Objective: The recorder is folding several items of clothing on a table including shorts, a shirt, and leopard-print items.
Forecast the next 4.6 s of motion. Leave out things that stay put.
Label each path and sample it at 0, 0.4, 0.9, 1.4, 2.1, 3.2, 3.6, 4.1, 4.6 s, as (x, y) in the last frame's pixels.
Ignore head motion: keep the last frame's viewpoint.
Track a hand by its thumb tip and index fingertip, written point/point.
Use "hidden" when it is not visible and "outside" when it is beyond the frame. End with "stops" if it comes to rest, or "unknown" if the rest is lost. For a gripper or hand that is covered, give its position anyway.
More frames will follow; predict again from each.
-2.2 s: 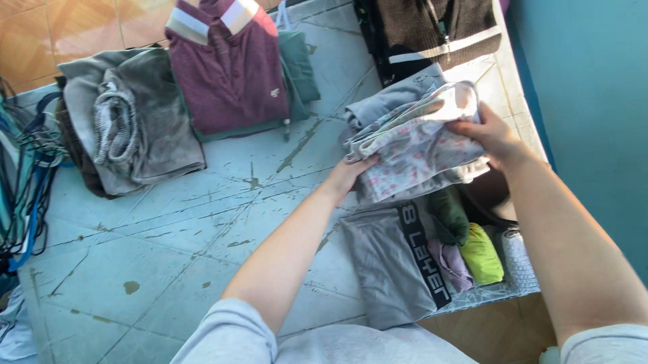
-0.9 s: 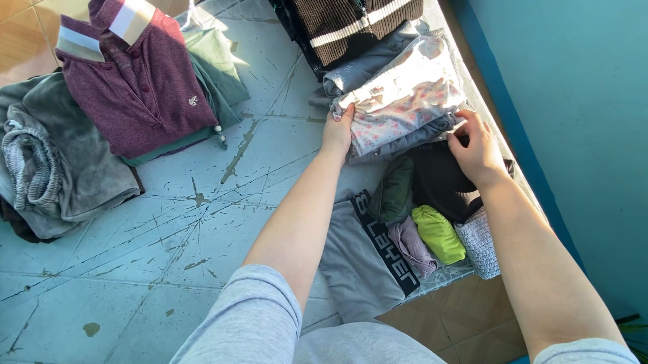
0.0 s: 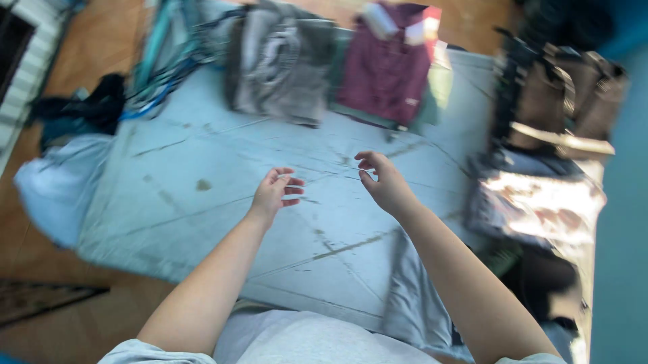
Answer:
light gray drawstring shorts: (61, 187) (61, 187) (61, 187) (60, 214) (35, 217) (90, 259) (172, 278) (275, 274) (268, 273)
black wire hanger: hidden hidden hidden hidden hidden (126, 211) (198, 231) (288, 269) (278, 271)
left hand: (287, 176)/(292, 173) (123, 249)/(129, 240) (139, 265)/(145, 262) (130, 257)/(143, 262) (69, 256)/(85, 245) (100, 193)/(86, 181) (159, 191)/(157, 182) (223, 182)/(231, 179) (207, 180)/(212, 184)
right hand: (361, 172)/(358, 160) (179, 206)/(171, 196) (83, 219)/(71, 212) (101, 209)/(94, 204) (133, 206)/(126, 207) (107, 226)/(116, 234) (181, 249)/(190, 256) (289, 276)/(296, 283) (289, 286)/(296, 293)

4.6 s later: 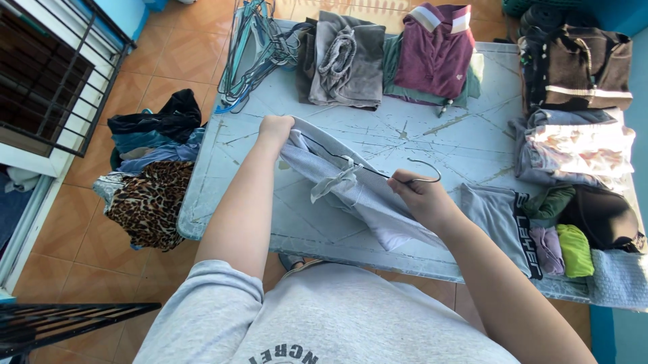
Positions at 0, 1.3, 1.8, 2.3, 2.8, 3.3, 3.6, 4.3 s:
light gray drawstring shorts: (354, 192) (263, 183) (263, 183) (263, 183) (282, 174) (303, 151) (324, 154) (332, 153)
black wire hanger: (377, 173) (238, 102) (214, 67) hidden hidden hidden hidden hidden
left hand: (289, 123)/(291, 129) (186, 114)/(218, 124) (200, 99)/(208, 103) (198, 91)/(176, 82) (281, 177)/(270, 147) (295, 133)/(317, 140) (308, 115)/(335, 126) (340, 174)/(341, 163)
right hand: (389, 184)/(393, 194) (294, 70)/(285, 78) (259, 113)/(256, 110) (292, 132)/(288, 129) (319, 174)/(326, 168) (321, 153)/(322, 128) (368, 158)/(371, 154) (353, 184)/(356, 177)

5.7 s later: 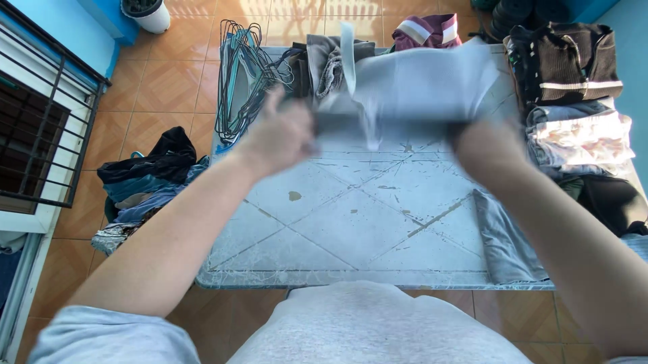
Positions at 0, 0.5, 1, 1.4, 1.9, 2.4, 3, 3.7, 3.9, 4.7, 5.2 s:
light gray drawstring shorts: (410, 91) (375, 150) (370, 133) (373, 168) (435, 141) (382, 159) (375, 127) (359, 118) (363, 130) (360, 166) (352, 115)
left hand: (312, 154)/(304, 147) (297, 98)/(284, 92) (288, 94)/(279, 91) (275, 87)/(282, 92) (410, 168)/(398, 106) (317, 129)/(323, 116) (285, 91)/(297, 82) (355, 107)/(359, 90) (355, 113)/(364, 104) (332, 167)/(335, 161) (327, 119)/(333, 114)
right hand: (466, 140)/(461, 131) (475, 144)/(462, 132) (473, 131)/(465, 126) (455, 126)/(459, 124) (442, 116)/(442, 92) (494, 111)/(493, 93) (486, 107)/(469, 108) (399, 118)/(408, 85) (414, 115)/(401, 90) (393, 176)/(387, 158) (391, 124)/(388, 109)

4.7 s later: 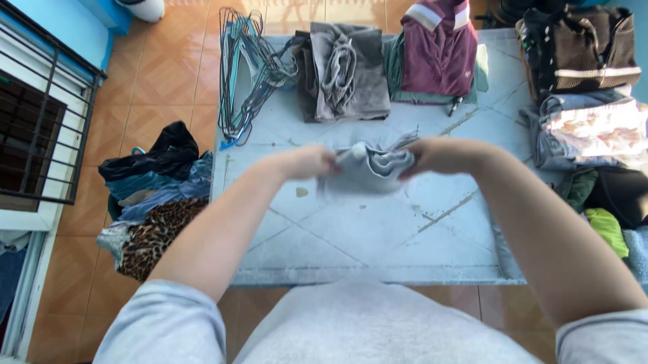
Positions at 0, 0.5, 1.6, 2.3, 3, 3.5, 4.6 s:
light gray drawstring shorts: (370, 169) (368, 121) (340, 182) (385, 168) (581, 132) (585, 142) hidden
left hand: (336, 165)/(339, 158) (330, 117)/(335, 111) (314, 170)/(309, 172) (360, 178)/(357, 174) (538, 143)/(529, 126) (534, 149)/(529, 134) (258, 280)/(259, 270)
right hand: (400, 174)/(392, 154) (397, 120)/(393, 104) (361, 162)/(367, 156) (406, 157)/(410, 154) (621, 126)/(622, 132) (577, 120)/(591, 102) (293, 221)/(282, 202)

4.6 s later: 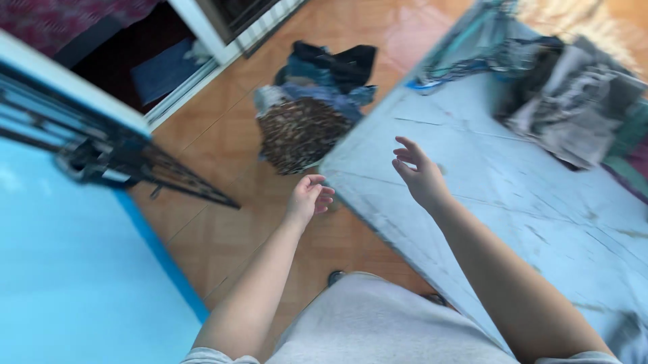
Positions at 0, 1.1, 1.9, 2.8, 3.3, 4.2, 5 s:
leopard-print shorts: (301, 134) (275, 91) (271, 85) (414, 83) (436, 129) (438, 167) (402, 137)
white plastic hanger: hidden (294, 119) hidden (465, 88) (453, 122) (587, 92) (393, 116)
left hand: (320, 185)/(326, 179) (271, 111)/(271, 108) (275, 81)/(285, 88) (365, 85)/(375, 86) (420, 95)/(417, 70) (387, 140)/(389, 140) (382, 91)/(391, 88)
right hand: (395, 162)/(398, 139) (312, 65)/(312, 56) (324, 83)/(324, 81) (464, 83)/(461, 82) (457, 114)/(459, 110) (572, 103)/(571, 96) (420, 117)/(420, 109)

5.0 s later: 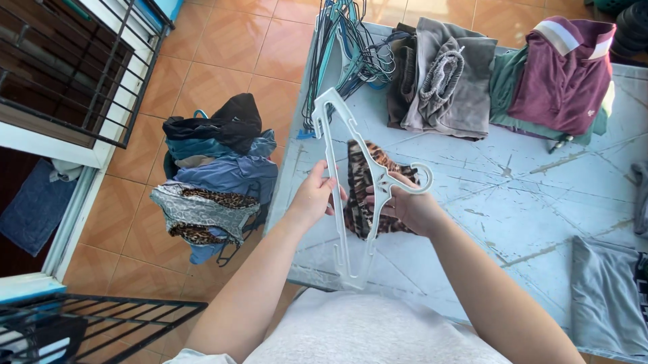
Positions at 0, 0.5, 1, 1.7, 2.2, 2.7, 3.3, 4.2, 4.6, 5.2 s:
leopard-print shorts: (377, 190) (377, 190) (377, 190) (378, 178) (456, 181) (490, 166) (494, 163) (515, 152) (517, 158) (485, 193)
white plastic hanger: (356, 187) (317, 75) (323, 49) (328, 36) stops
left hand: (335, 181)/(341, 170) (299, 71)/(300, 69) (312, 45)/(302, 31) (387, 145)/(388, 153) (475, 152)/(469, 157) (437, 116)/(431, 114) (407, 115)/(421, 103) (416, 96)/(402, 101) (409, 89)/(409, 89) (540, 187)/(540, 174)
right hand: (389, 185)/(380, 171) (363, 164)/(356, 163) (371, 179)/(372, 176) (414, 170)/(412, 161) (615, 145)/(600, 134) (609, 167)/(600, 161) (646, 162)/(621, 147) outside outside (546, 189)/(552, 156)

